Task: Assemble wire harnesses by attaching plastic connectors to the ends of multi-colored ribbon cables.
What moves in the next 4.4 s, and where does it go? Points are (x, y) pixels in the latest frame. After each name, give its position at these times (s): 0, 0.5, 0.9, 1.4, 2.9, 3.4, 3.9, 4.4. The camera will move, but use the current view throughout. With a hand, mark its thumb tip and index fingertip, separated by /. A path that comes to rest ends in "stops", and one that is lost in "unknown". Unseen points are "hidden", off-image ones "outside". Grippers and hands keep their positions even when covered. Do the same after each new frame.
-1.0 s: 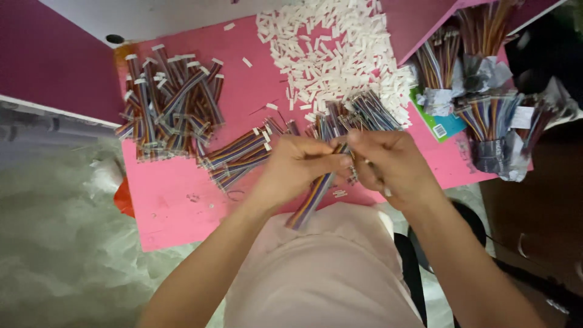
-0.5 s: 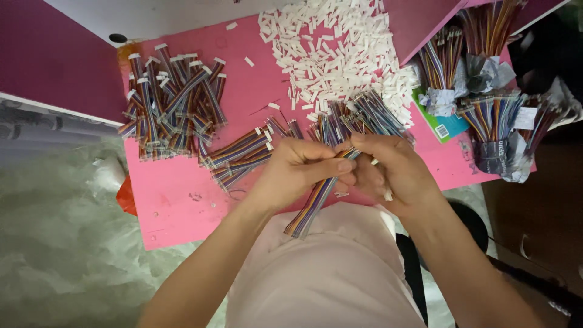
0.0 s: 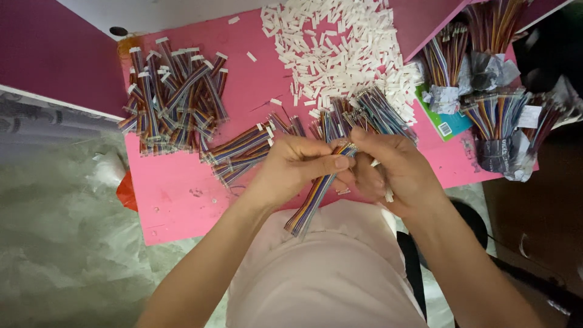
multi-colored ribbon cable: (319, 189) (313, 193) (313, 185) (312, 187) (306, 196) (296, 195) (299, 204) (289, 202)
white plastic connector: hidden hidden hidden hidden hidden (350, 148) (343, 172) (341, 176)
handful of white plastic connectors: (385, 186) (377, 192) (378, 185) (377, 188) (369, 192) (369, 178) (376, 186) (386, 193)
left hand: (341, 161)/(349, 161) (344, 164)/(348, 168) (337, 152)/(346, 158) (336, 155)/(346, 159) (335, 159)/(344, 165) (323, 163)/(330, 168) (335, 184)/(341, 189) (326, 185)/(331, 192)
right hand: (364, 130)/(371, 168) (347, 138)/(335, 152) (360, 130)/(374, 174) (363, 134)/(380, 182) (348, 140)/(341, 159) (358, 145)/(339, 141) (345, 169)/(334, 164) (351, 176)/(342, 171)

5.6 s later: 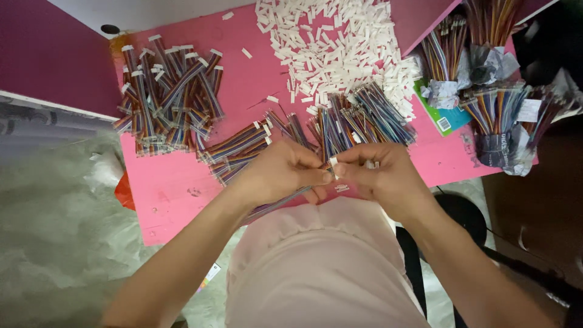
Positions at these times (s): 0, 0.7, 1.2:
multi-colored ribbon cable: (287, 197) (290, 186) (304, 170)
left hand: (329, 180)/(327, 188) (320, 178)/(316, 191) (319, 171)/(314, 174)

